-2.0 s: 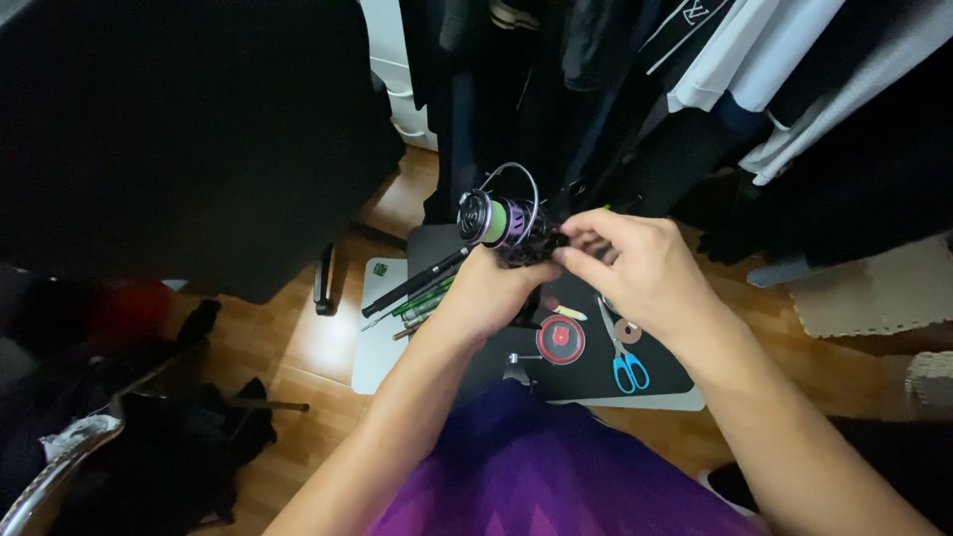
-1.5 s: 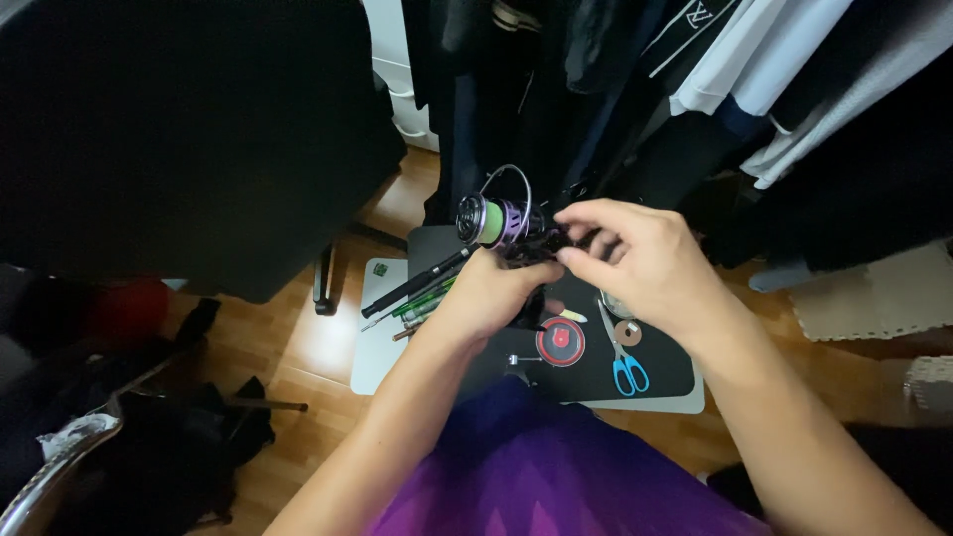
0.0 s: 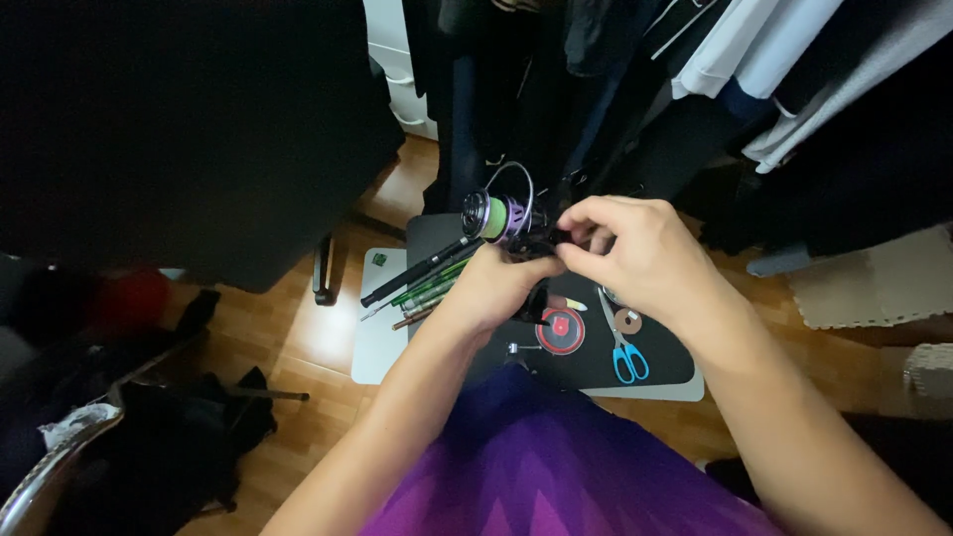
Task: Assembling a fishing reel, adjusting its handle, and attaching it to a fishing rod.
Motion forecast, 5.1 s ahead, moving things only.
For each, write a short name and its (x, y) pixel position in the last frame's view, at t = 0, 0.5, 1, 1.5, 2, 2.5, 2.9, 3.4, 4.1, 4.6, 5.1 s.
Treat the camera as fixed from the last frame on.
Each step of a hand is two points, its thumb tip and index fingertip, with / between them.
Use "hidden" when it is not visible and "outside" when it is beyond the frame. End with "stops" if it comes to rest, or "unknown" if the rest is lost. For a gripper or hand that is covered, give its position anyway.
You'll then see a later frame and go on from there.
black and purple spinning reel: (515, 231) (515, 233) (515, 237) (510, 239) (510, 234) (513, 231) (506, 235) (505, 244) (509, 254) (523, 249) (586, 252)
left hand: (560, 265)/(564, 252) (560, 267)/(563, 262) (561, 272)/(564, 268) (549, 280)/(550, 272) (552, 273)/(557, 258) (554, 275)/(559, 258) (543, 276)/(546, 265) (542, 289)/(547, 274) (543, 292)/(539, 282) (542, 292)/(530, 260) (564, 311)/(522, 241)
right hand: (564, 249)/(565, 223) (570, 257)/(567, 230) (563, 260)/(562, 233) (559, 260)/(559, 233) (557, 255)/(555, 225) (557, 253)/(561, 230) (547, 254)/(551, 231) (547, 268)/(551, 244) (550, 278)/(553, 258) (550, 278)/(556, 261) (584, 255)/(578, 235)

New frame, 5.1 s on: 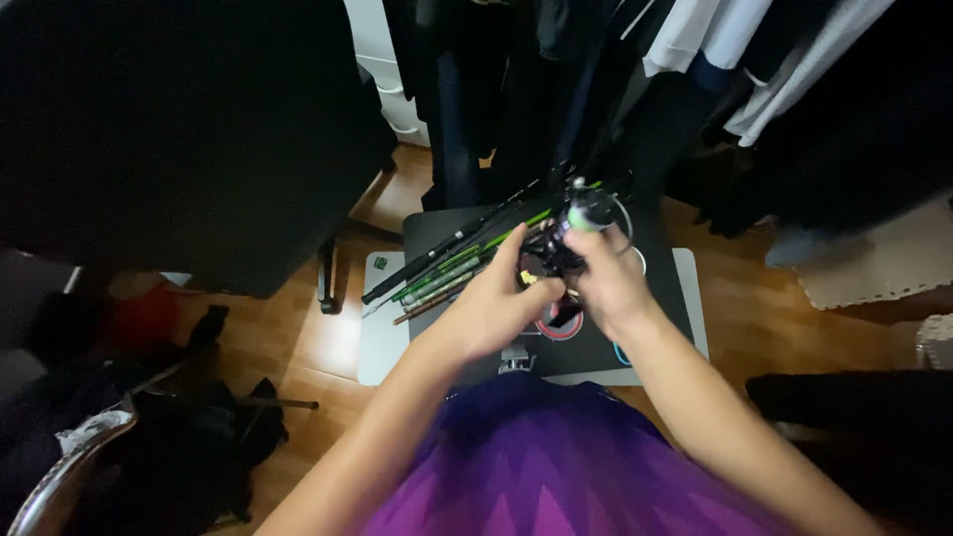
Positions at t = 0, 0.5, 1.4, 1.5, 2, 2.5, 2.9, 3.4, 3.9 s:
black and purple spinning reel: (573, 234) (589, 236) (574, 244) (574, 250) (561, 283) (553, 281) (522, 311) (542, 241) (527, 236)
left hand: (555, 293)/(511, 228) (534, 275)/(530, 273) (517, 263)/(522, 250) (531, 271)/(534, 250) (551, 292)/(563, 271) (505, 255)/(504, 236) (484, 266)/(482, 251) (509, 283)/(502, 259) (481, 217)/(473, 207)
right hand: (571, 237)/(564, 217) (619, 225)/(596, 193) (623, 217)/(600, 232) (616, 224)/(591, 246) (620, 216)/(575, 263) (616, 218)/(596, 206) (575, 251)/(568, 274) (578, 221)/(572, 266) (554, 245)/(559, 299)

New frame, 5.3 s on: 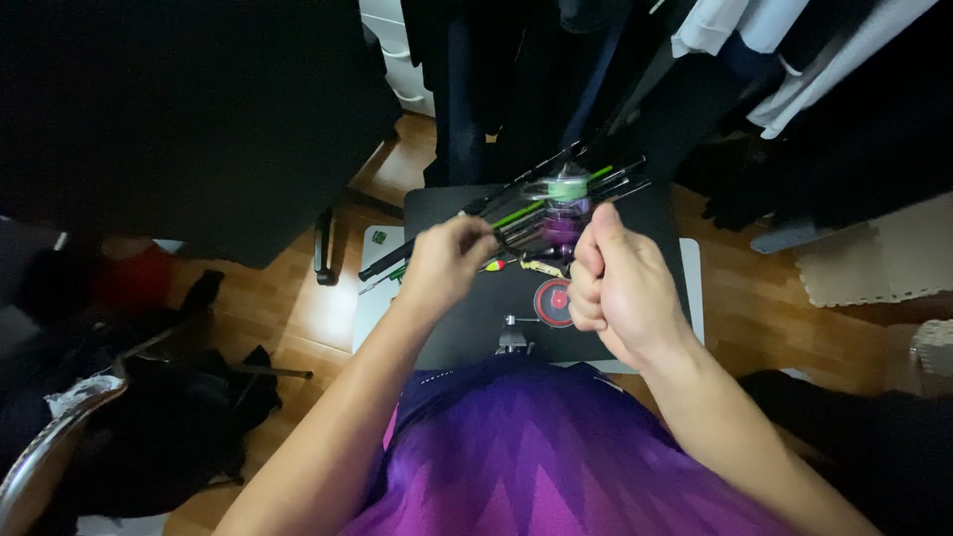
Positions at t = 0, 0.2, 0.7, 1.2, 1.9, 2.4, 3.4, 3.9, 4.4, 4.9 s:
black and purple spinning reel: (561, 223) (577, 203) (580, 199) (574, 203) (564, 209) (588, 161) (540, 187) (539, 128) (568, 115) (555, 126)
left hand: (487, 235)/(480, 224) (522, 309)/(523, 296) (505, 270)/(502, 258) (496, 269)/(495, 263) (489, 194)/(480, 184) (495, 204)/(486, 200) (497, 218)/(486, 219) (533, 167)/(543, 144) (524, 125)/(556, 129) (498, 123)/(560, 146)
right hand: (612, 207)/(599, 266) (612, 191)/(597, 247) (631, 187)/(608, 244) (615, 186)/(602, 245) (629, 178)/(614, 244) (642, 131)/(623, 208) (572, 197)/(560, 253) (605, 173)/(575, 245) (665, 97)/(641, 78) (623, 92)/(631, 96)

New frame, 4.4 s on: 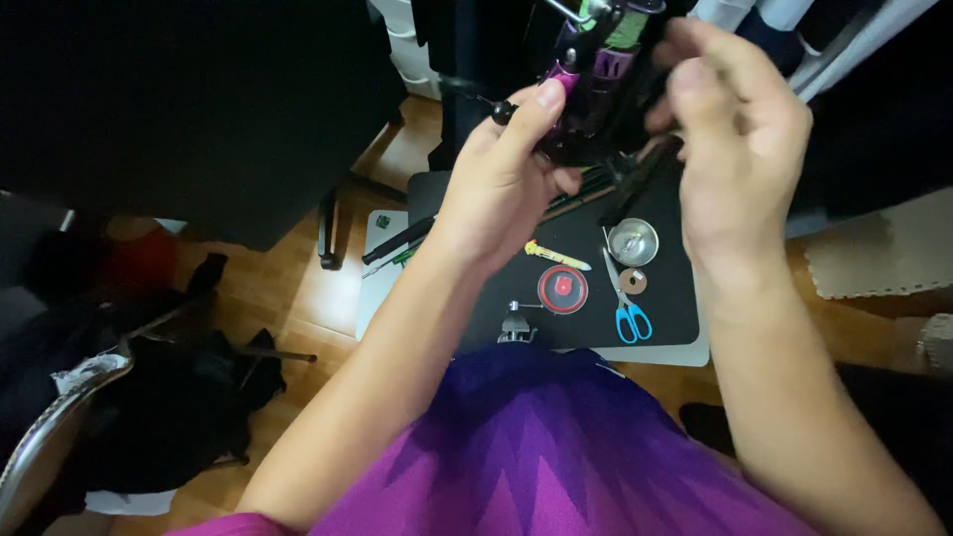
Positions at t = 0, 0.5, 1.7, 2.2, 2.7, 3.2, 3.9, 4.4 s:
black and purple spinning reel: (596, 82) (582, 94) (592, 78) (475, 73) (342, 91) (472, 79) (514, 80) (569, 103)
left hand: (550, 92)/(582, 99) (523, 88)/(585, 117) (588, 116)/(567, 60) (437, 64)/(493, 82) (281, 84)/(367, 106) (410, 62)/(503, 105) (501, 97)/(498, 55) (593, 157)/(555, 50)
right hand: (703, 62)/(676, 44) (658, 56)/(666, 61) (685, 73)/(678, 73) (675, 145)/(665, 150) (610, 297)/(604, 300) (562, 69)/(556, 58) (669, 65)/(651, 83) (772, 32)/(733, 44)

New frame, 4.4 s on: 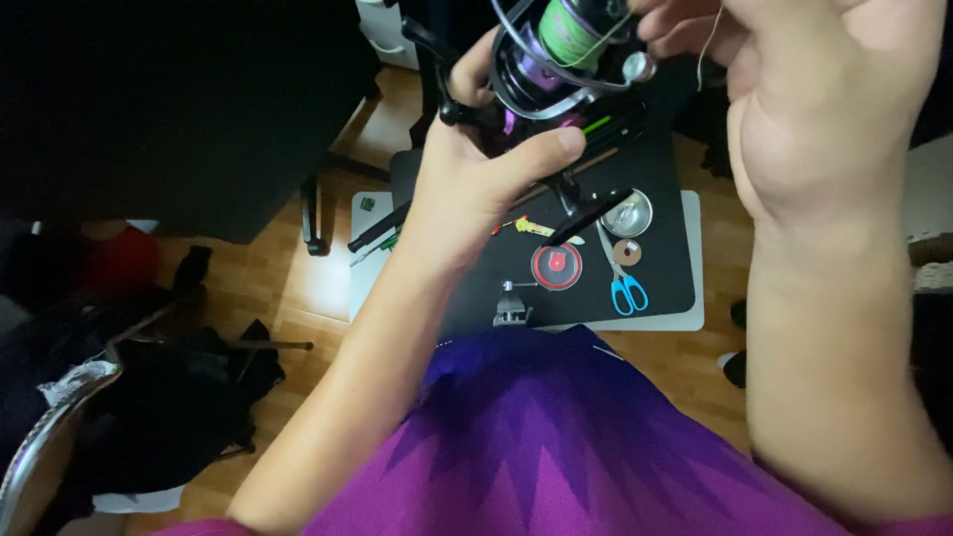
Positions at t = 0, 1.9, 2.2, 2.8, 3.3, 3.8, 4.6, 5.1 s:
black and purple spinning reel: (543, 86) (526, 98) (506, 96) (532, 105) (531, 132) (540, 141) (465, 99) (343, 105)
left hand: (573, 143)/(525, 29) (553, 153)/(511, 57) (534, 148)/(494, 66) (505, 147)/(538, 144) (481, 175)/(526, 188) (555, 202)/(541, 127) (455, 148)/(488, 153) (310, 125)/(381, 118)

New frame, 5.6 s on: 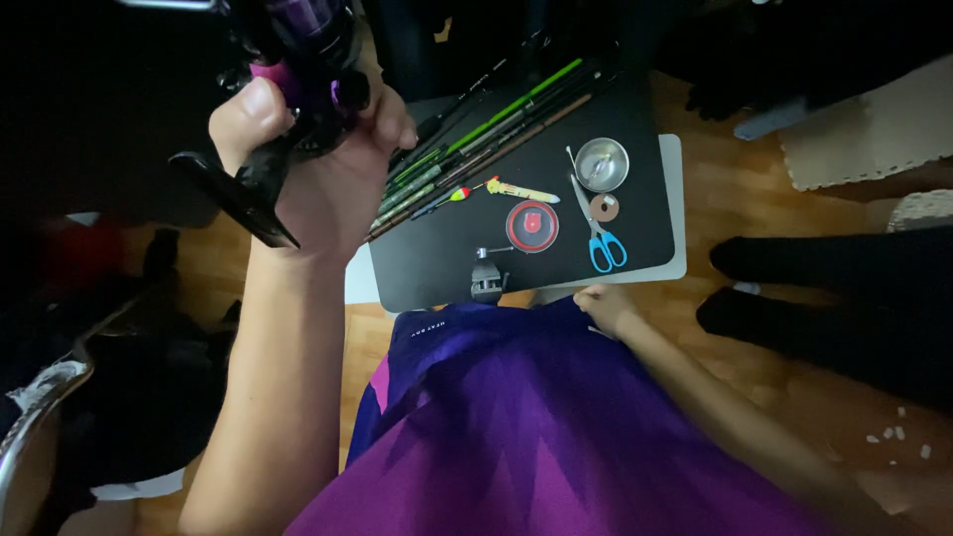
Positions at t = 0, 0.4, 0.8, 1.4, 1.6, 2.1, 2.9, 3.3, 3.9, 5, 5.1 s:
black and purple spinning reel: (298, 71) (304, 97) (265, 130) (243, 145) (244, 144) (204, 150) (439, 106) (592, 108) (678, 121) (649, 105) (650, 105)
black fishing rod with foam grip: (435, 124) (435, 124) (435, 124) (435, 124) (435, 124) (435, 124) (435, 124) (435, 124) (435, 124) (409, 105) (408, 108)
left hand: (253, 105)/(339, 108) (260, 118)/(341, 106) (215, 142)/(305, 132) (197, 161)/(282, 148) (198, 159)/(287, 148) (144, 171)/(261, 147) (401, 96)/(473, 128) (482, 154)/(509, 184) (390, 128)/(358, 92) (367, 179)/(352, 156) (362, 183)/(347, 162)
right hand: (576, 299)/(577, 303) (517, 280)/(532, 254) (498, 288)/(508, 269) (509, 279)/(517, 271) (512, 273)/(515, 273) (523, 275)/(522, 278) (457, 104)/(458, 70) (646, 75)/(564, 89) (744, 109)/(647, 128) (701, 89)/(637, 101) (701, 93)/(636, 105)

